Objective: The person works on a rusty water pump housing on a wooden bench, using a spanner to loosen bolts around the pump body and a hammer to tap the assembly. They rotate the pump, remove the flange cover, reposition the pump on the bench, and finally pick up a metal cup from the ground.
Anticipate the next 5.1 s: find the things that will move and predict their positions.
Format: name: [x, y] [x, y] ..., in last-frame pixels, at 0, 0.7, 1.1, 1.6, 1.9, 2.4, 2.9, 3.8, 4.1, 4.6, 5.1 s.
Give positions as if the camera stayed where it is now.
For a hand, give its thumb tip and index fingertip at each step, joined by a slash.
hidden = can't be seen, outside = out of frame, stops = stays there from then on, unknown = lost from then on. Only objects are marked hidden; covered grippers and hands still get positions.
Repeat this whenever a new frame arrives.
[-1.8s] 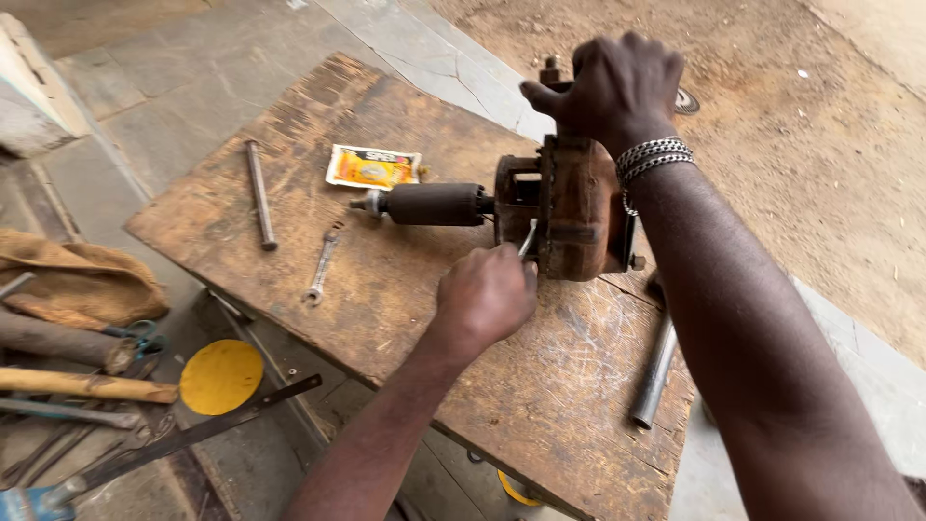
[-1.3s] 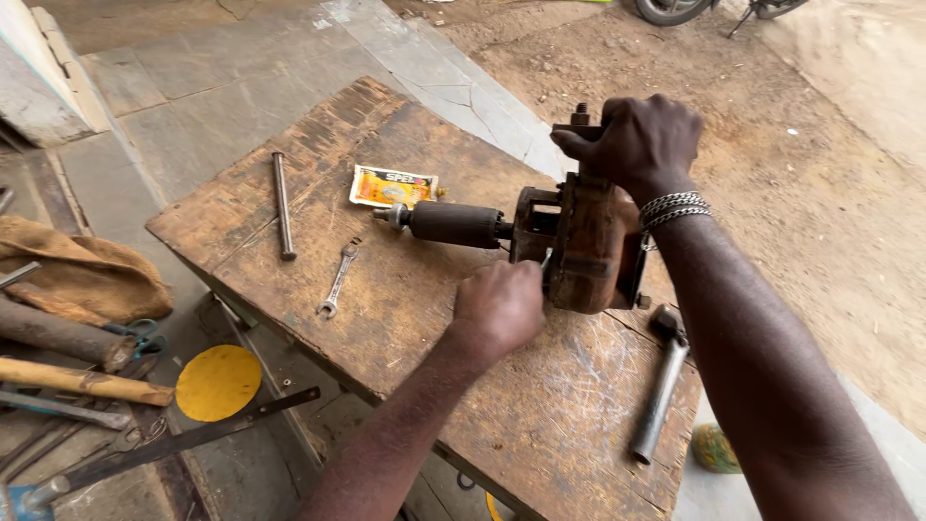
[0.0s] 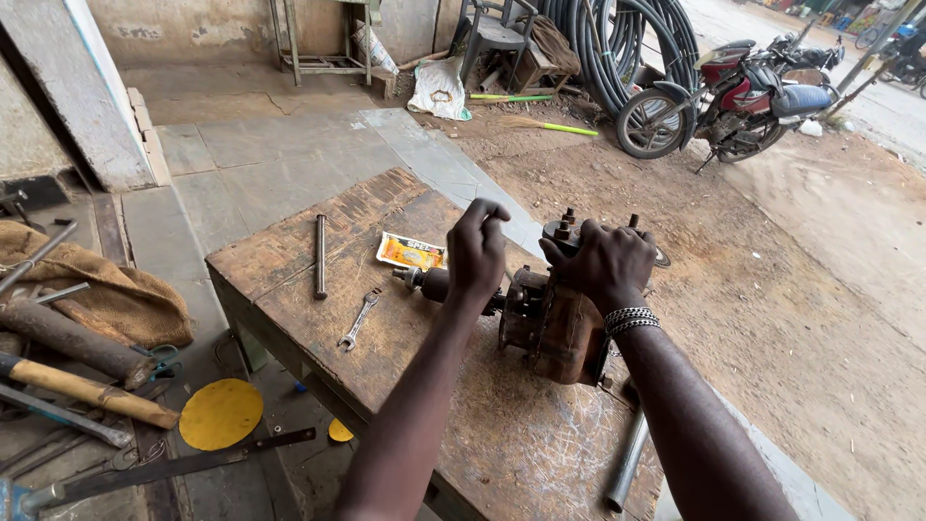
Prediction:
rusty water pump with rotor shaft: [561, 321] [562, 325] [561, 330] [557, 332] [556, 331] [554, 319] [568, 317] [584, 309] [583, 310] [580, 313] [571, 315]
large steel spanner: hidden [535, 256] [536, 260] [535, 262] [536, 265] [543, 252] [539, 275] [529, 325] hidden hidden hidden
left hand: [489, 221]/[504, 219] [533, 201]/[545, 206] [528, 179]/[541, 207] [517, 183]/[529, 213] [515, 195]/[526, 227] [533, 169]/[547, 189] [553, 152]/[561, 179] [497, 284]/[515, 314] [497, 289]/[514, 317] [498, 287]/[513, 317] [498, 307]/[511, 340]
right hand: [541, 245]/[588, 256] [543, 238]/[585, 262] [543, 252]/[568, 228] [540, 239]/[574, 243] [544, 231]/[567, 232] [551, 222]/[586, 238] [560, 218]/[598, 234] [572, 217]/[600, 227] [572, 215]/[604, 228] [564, 215]/[594, 232] [555, 237]/[591, 220]

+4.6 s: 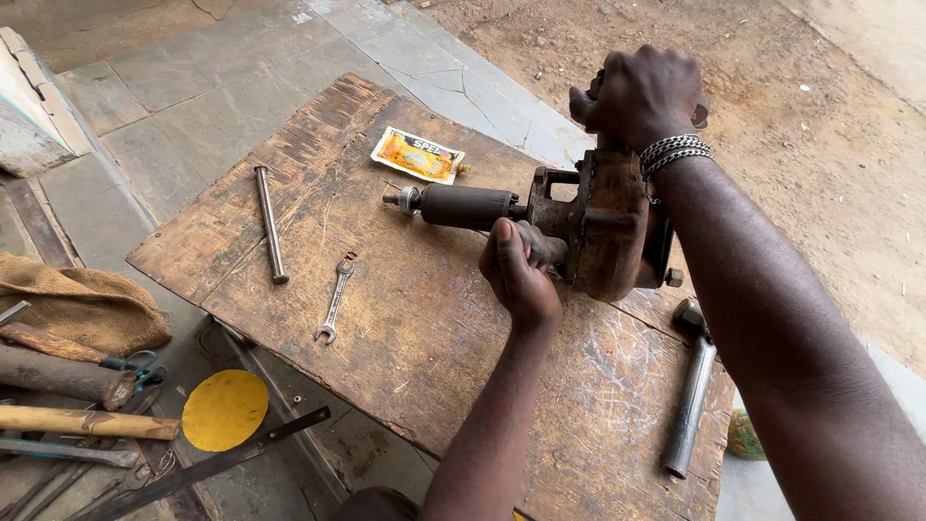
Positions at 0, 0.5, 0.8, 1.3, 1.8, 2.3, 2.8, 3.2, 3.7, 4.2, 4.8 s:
rusty water pump with rotor shaft: [606, 221] [595, 228] [600, 223] [618, 225] [612, 236] [582, 282] [563, 324] [596, 337] [589, 376] [592, 382] [591, 287]
large steel spanner: hidden hidden hidden hidden [551, 313] [480, 361] [505, 203] [462, 391] [466, 419] [470, 447] [470, 345]
left hand: [495, 222]/[521, 256] [500, 248]/[522, 285] [512, 240]/[533, 278] [551, 296]/[559, 329] [525, 317]/[542, 347] [460, 354]/[462, 393] [563, 187]/[535, 211] [641, 450]/[588, 402] [600, 484]/[545, 430] outside/[552, 475] [569, 388]/[534, 346]
right hand: [574, 93]/[616, 109] [565, 128]/[612, 94] [572, 123]/[623, 107] [573, 124]/[615, 98] [574, 128]/[630, 126] [564, 194]/[610, 150] [531, 389]/[544, 354] [532, 482]/[538, 469] outside outside/[668, 500] [605, 391]/[624, 379]

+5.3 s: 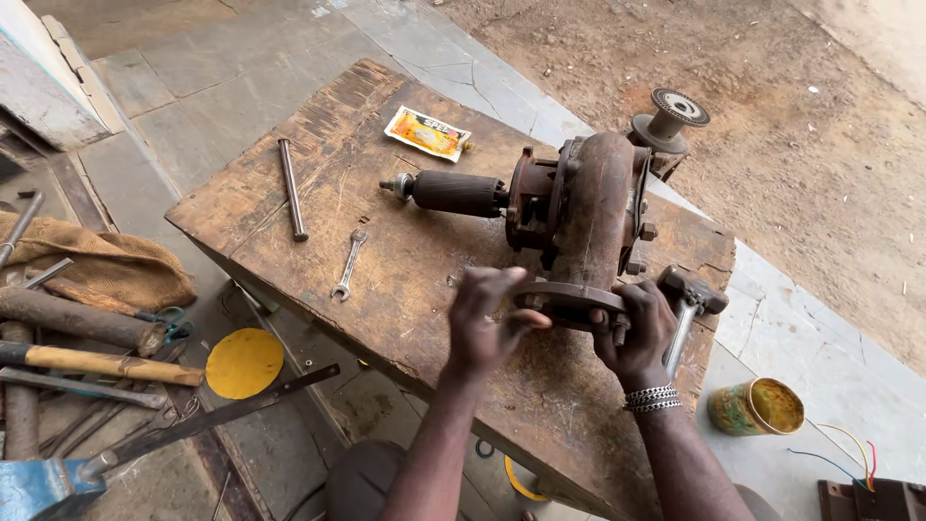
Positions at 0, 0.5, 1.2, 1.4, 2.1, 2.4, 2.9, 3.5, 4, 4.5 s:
large steel spanner: [459, 285] hidden hidden hidden [510, 223] [515, 223] [523, 236] [535, 249] [532, 250] [518, 244]
left hand: [548, 321]/[520, 273] [520, 105]/[529, 160] [510, 127]/[527, 174] [504, 112]/[519, 154] [451, 178]/[470, 222] [480, 183]/[493, 225] [469, 204]/[484, 245] [473, 245]/[492, 286] [473, 263]/[490, 300] [454, 247]/[476, 278]
right hand: [598, 305]/[621, 291] [582, 304]/[605, 288] [588, 297]/[607, 290] [586, 294]/[608, 288] [585, 290]/[608, 282] [588, 290]/[609, 285] [552, 301]/[559, 255] [536, 308]/[574, 294] [537, 302]/[575, 296] [527, 293]/[568, 286]

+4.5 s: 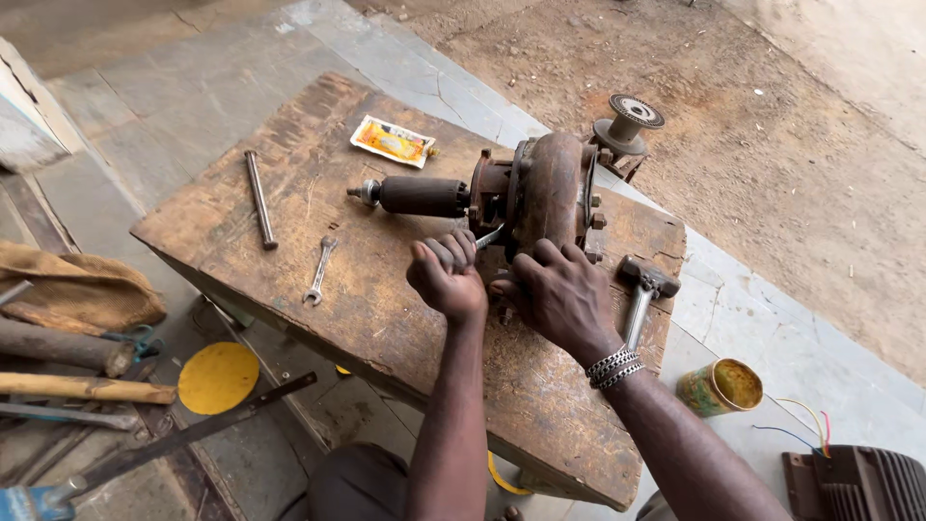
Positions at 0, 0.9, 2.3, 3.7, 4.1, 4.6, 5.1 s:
large steel spanner: [482, 242] [486, 142] [491, 133] [479, 138] [474, 136] [471, 124] hidden
left hand: [420, 247]/[444, 277] [460, 33]/[465, 63] [468, 15]/[487, 38] [437, 23]/[458, 58] [425, 34]/[464, 48] [399, 3]/[433, 22] [492, 26]/[515, 41]
right hand: [493, 288]/[531, 279] [488, 283]/[526, 276] [492, 266]/[513, 261] [473, 256]/[510, 268] [477, 256]/[518, 265] [493, 262]/[533, 273] [515, 274]/[541, 272]

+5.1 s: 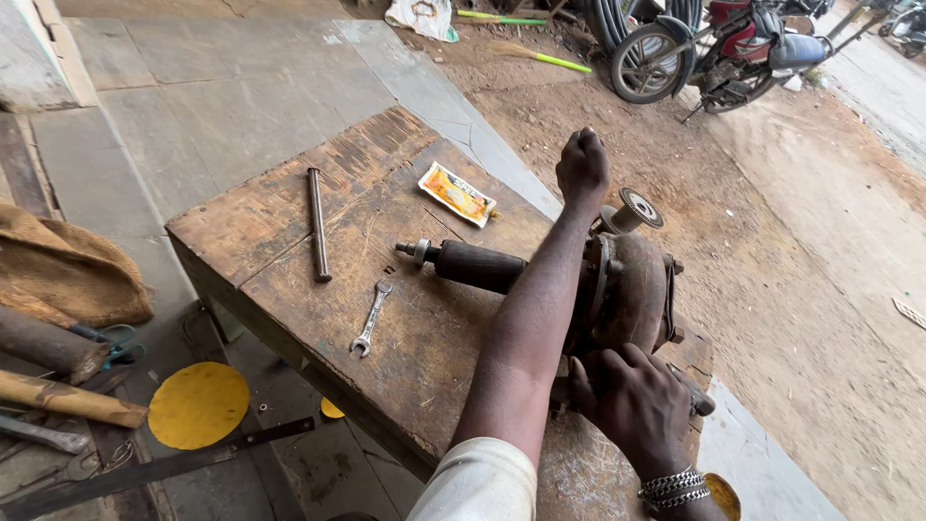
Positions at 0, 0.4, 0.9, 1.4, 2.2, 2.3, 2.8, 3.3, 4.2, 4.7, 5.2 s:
rusty water pump with rotor shaft: [619, 297] [621, 294] [619, 296] [619, 294] [623, 292] [618, 292] [617, 293] [616, 292] [605, 291] stops
large steel spanner: hidden hidden hidden hidden [585, 228] hidden hidden hidden [627, 230] [648, 227] [508, 360]
left hand: [589, 120]/[599, 136] [599, 108]/[608, 126] [606, 107]/[607, 125] [611, 109]/[611, 128] [568, 123]/[583, 144] [569, 129]/[582, 146] [589, 134]/[598, 155] [580, 123]/[593, 144] [562, 125]/[571, 152] [573, 144]/[578, 157] [574, 140]/[583, 133]
right hand: [573, 364]/[596, 366] [573, 365]/[601, 371] [568, 363]/[599, 374] [567, 362]/[600, 373] [567, 363]/[598, 374] [567, 363]/[599, 375] [567, 362]/[595, 371] [560, 357]/[590, 372] [565, 347]/[577, 361] [550, 343]/[578, 365] [549, 341]/[581, 363]

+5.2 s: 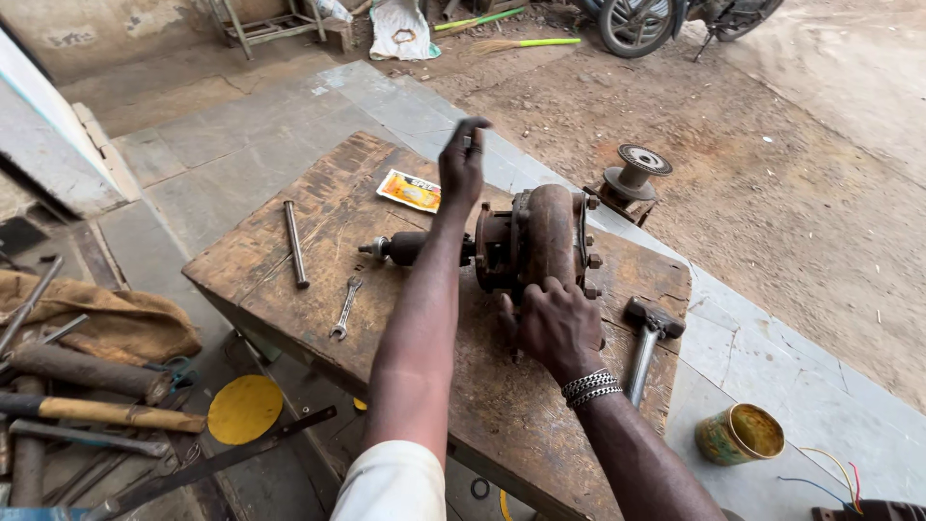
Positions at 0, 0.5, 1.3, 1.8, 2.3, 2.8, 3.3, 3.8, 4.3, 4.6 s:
large steel spanner: [428, 301] [348, 433] [358, 291] [393, 448] [289, 515] outside outside outside stops
small steel spanner: [346, 307] [346, 307] [361, 284] [395, 448] [300, 509] outside outside outside outside outside
steel-handled hammer: [644, 353] [644, 353] [640, 348] [655, 382] [466, 494] outside outside outside stops
metal rod with flat head: [295, 243] [295, 243] [295, 243] [295, 243] [295, 243] [295, 243] [295, 243] [293, 236] [224, 355] outside
left hand: [473, 119]/[482, 110] [335, 398]/[358, 383] [351, 287]/[334, 286] [413, 396]/[427, 399] [458, 458]/[454, 456] outside outside [310, 262]/[282, 252] [235, 386]/[218, 382] outside
right hand: [502, 299]/[540, 313] [498, 295]/[535, 311] [604, 385]/[637, 385] [638, 417]/[635, 406] unknown

